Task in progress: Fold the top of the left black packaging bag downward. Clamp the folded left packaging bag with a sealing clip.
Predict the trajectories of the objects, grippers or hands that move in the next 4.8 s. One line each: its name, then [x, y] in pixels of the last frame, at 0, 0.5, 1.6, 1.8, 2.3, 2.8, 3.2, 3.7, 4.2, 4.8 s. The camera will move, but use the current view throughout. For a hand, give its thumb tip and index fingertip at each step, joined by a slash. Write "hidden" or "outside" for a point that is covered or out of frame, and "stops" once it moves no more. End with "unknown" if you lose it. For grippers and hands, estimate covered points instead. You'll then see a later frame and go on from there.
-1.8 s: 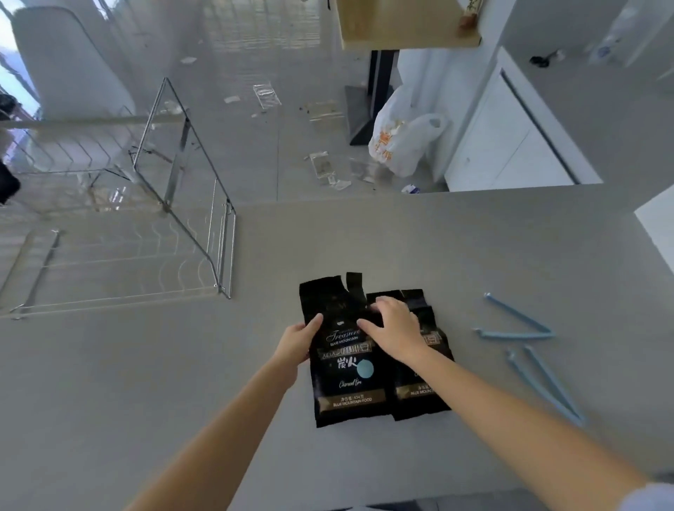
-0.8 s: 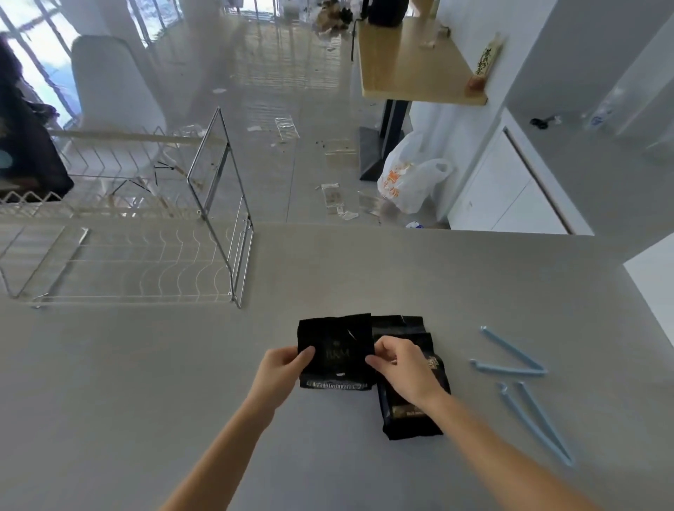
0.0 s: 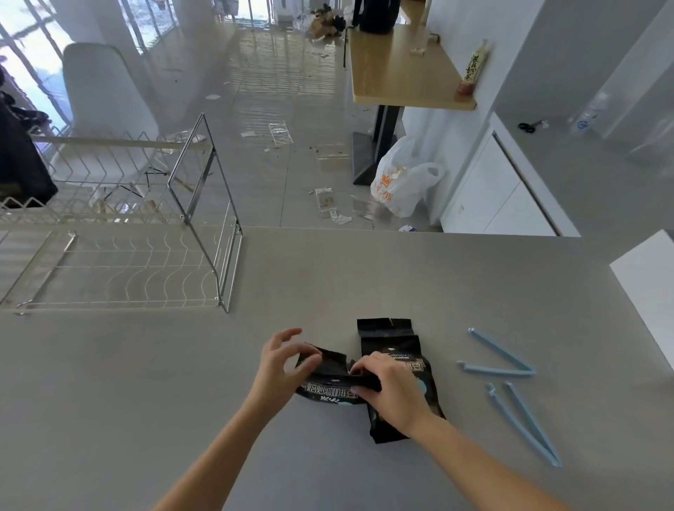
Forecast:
black coffee bag: [332, 379] [336, 379] [330, 376] [329, 378] [342, 386] [344, 386] [343, 389] [342, 391] [342, 391] [336, 395]
light blue sealing clip: [524, 422] [524, 422] [524, 422] [524, 422] [524, 422] [498, 419] [478, 374] [385, 360] [348, 370] [332, 369]
left hand: [318, 362]/[320, 351] [328, 380]/[326, 365] [318, 359]/[322, 358] [322, 363]/[322, 362] [335, 372]/[334, 371] [338, 371]/[336, 371] [338, 374]/[334, 374] stops
right hand: [352, 386]/[351, 373] [350, 373]/[356, 371] [344, 360]/[354, 363] [345, 361]/[357, 365] [442, 369]/[437, 361] [520, 450]/[519, 437] [482, 395]/[482, 389] [413, 368]/[413, 368] [376, 374]/[376, 375] [333, 375]/[330, 343]

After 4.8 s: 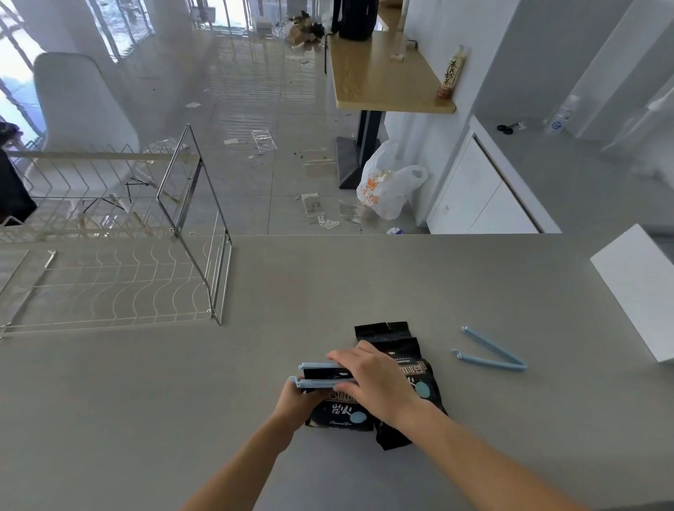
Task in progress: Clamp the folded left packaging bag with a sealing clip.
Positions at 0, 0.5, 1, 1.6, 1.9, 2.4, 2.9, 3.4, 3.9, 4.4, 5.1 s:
black coffee bag: [337, 402] [324, 411] [323, 411] [323, 412] [328, 403] [325, 408] [315, 417] [345, 407] [366, 411] [364, 402] [353, 401]
light blue sealing clip: [332, 377] [331, 374] [337, 374] [337, 379] [331, 379] [332, 385] [341, 392] [352, 390] [342, 399] [340, 401] [333, 399]
left hand: [335, 386]/[335, 380] [321, 390]/[329, 388] [299, 372]/[320, 375] [300, 375]/[321, 378] [310, 370]/[322, 378] [310, 372]/[320, 369] [306, 394]/[311, 395] [342, 362]/[345, 365] [380, 397]/[375, 387] [376, 404]/[374, 402] [370, 414]/[377, 404]
right hand: [333, 383]/[328, 351] [296, 378]/[306, 364] [297, 371]/[305, 362] [299, 380]/[305, 372] [307, 374]/[315, 371] [310, 376]/[317, 376] [301, 400]/[310, 397] [386, 346]/[374, 354] [374, 362]/[363, 373] [376, 368]/[361, 380] [376, 375]/[362, 375]

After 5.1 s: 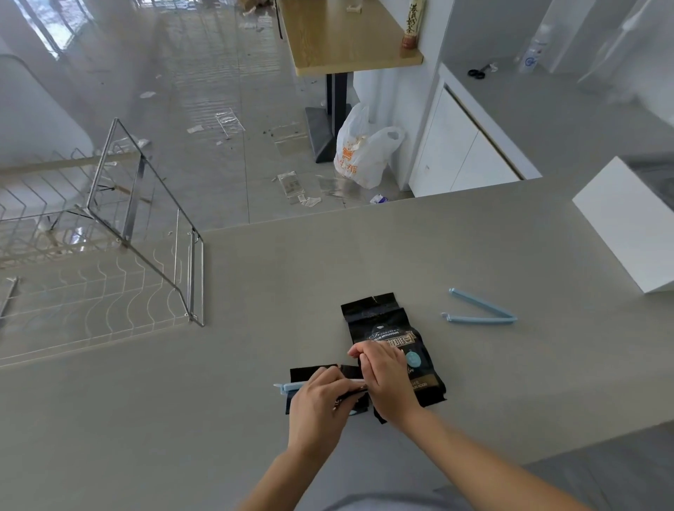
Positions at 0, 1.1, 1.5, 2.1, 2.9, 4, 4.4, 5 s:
black coffee bag: [342, 385] [314, 399] [313, 405] [343, 378] [351, 386] [322, 405] [312, 418] [320, 412]
light blue sealing clip: [321, 387] hidden hidden [340, 369] [326, 384] [321, 382] [324, 395] [330, 409]
left hand: [362, 394]/[367, 384] [310, 379]/[313, 351] [307, 391]/[318, 360] [342, 387]/[344, 356] [364, 378]/[372, 372] [304, 395]/[310, 372] [308, 399]/[308, 374] [319, 412]/[325, 390]
right hand: [364, 353]/[351, 356] [294, 390]/[301, 371] [292, 380]/[302, 379] [348, 305]/[343, 319] [359, 340]/[353, 355] [318, 378]/[316, 365] [283, 395]/[294, 387] [297, 407]/[312, 412]

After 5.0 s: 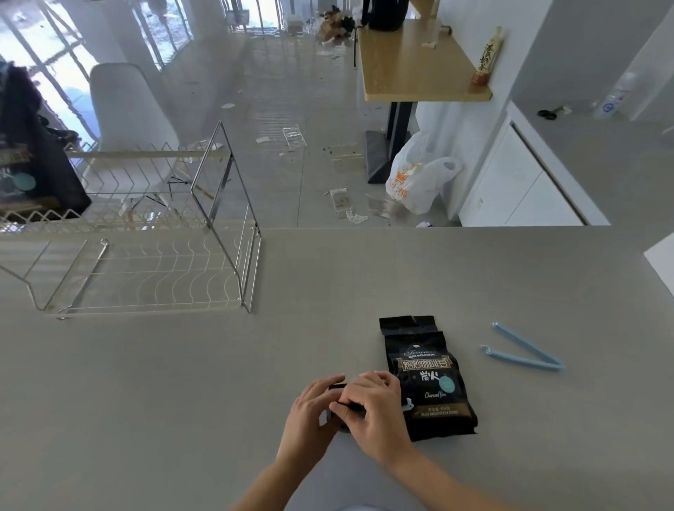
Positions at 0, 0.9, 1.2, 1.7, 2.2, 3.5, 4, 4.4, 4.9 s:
black coffee bag: [350, 411] [381, 410] [372, 406] [343, 412] [343, 407] [331, 397] [331, 368] [294, 335] [269, 320]
light blue sealing clip: [360, 410] [361, 401] [368, 391] [355, 391] [342, 392] [332, 385] [325, 352] [288, 324] [263, 310]
left hand: [346, 413]/[355, 393] [393, 403]/[406, 398] [371, 399]/[379, 373] [338, 399]/[342, 369] [340, 395]/[347, 369] [309, 393]/[302, 361] [309, 381]/[307, 367] [273, 359]/[263, 332] [257, 339]/[244, 322]
right hand: [329, 402]/[342, 410] [394, 403]/[389, 395] [388, 397]/[378, 377] [330, 392]/[331, 390] [339, 396]/[337, 380] [356, 392]/[358, 374] [354, 375]/[355, 361] [312, 343]/[313, 327] [288, 327]/[294, 307]

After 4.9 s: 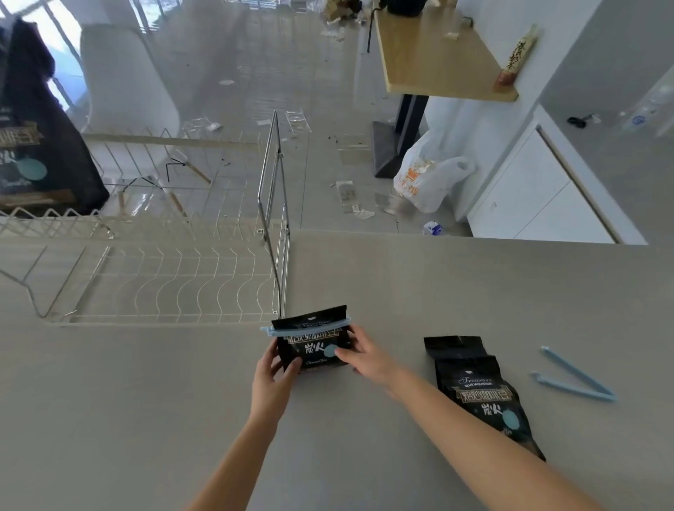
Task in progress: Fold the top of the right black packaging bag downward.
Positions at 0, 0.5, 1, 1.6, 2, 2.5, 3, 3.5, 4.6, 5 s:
black coffee bag: [483, 398] [483, 398] [487, 430] [529, 388] [545, 389] [537, 387] [540, 391] [538, 397] [532, 398] [532, 398]
light blue sealing clip: [576, 379] [576, 379] [576, 379] [576, 379] [576, 379] [576, 379] [576, 379] [576, 379] [569, 359] [559, 382]
left hand: [299, 360]/[281, 339] [354, 424]/[365, 422] [476, 409]/[444, 393] [504, 382]/[513, 374] [529, 389]/[537, 383] [519, 387]/[517, 371] [517, 380]/[522, 365] [526, 383]/[525, 380] [510, 386]/[516, 390] [509, 382]/[517, 368]
right hand: [337, 350]/[339, 325] [489, 368]/[487, 351] [500, 390]/[497, 391] [538, 389]/[539, 378] [560, 397]/[560, 389] [560, 387]/[571, 387] [552, 386]/[550, 361] [551, 383]/[561, 383] [592, 386]/[595, 384] [593, 393]/[599, 388]

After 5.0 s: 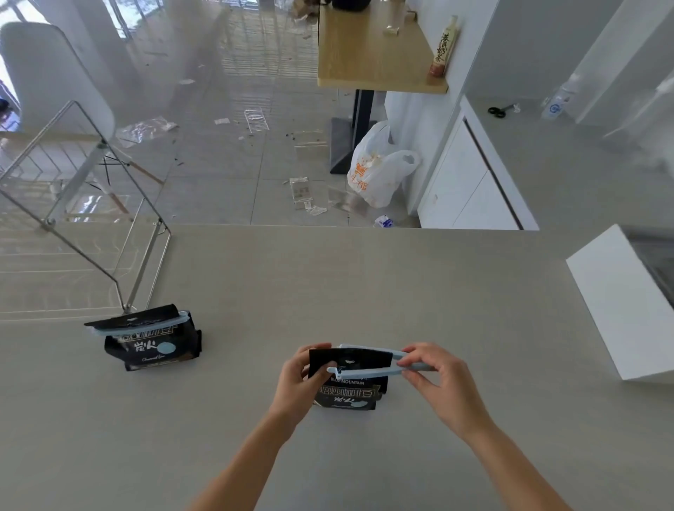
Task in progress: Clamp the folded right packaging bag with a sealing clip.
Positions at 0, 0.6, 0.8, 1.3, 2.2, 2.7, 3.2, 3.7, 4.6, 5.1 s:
black coffee bag: [350, 380] [346, 384] [342, 384] [326, 388] [323, 391] [324, 391] [322, 390] [324, 391] [326, 401] [325, 407]
light blue sealing clip: [377, 363] [344, 360] [333, 361] [325, 356] [333, 365] [336, 365] [336, 362] [337, 365] [347, 383] [330, 383]
left hand: [330, 366]/[337, 352] [334, 365]/[335, 353] [334, 366]/[334, 352] [319, 373]/[324, 360] [298, 352]/[327, 356] [297, 350]/[326, 357] [298, 347]/[323, 357] [299, 350]/[325, 359] [308, 362]/[327, 367] [308, 364]/[332, 376]
right hand: [402, 373]/[400, 368] [367, 368]/[354, 346] [341, 368]/[341, 348] [297, 361]/[313, 349] [300, 364]/[309, 354] [295, 362]/[314, 361] [294, 357]/[311, 358] [296, 363]/[308, 359] [307, 369]/[320, 374] [306, 382]/[320, 377]

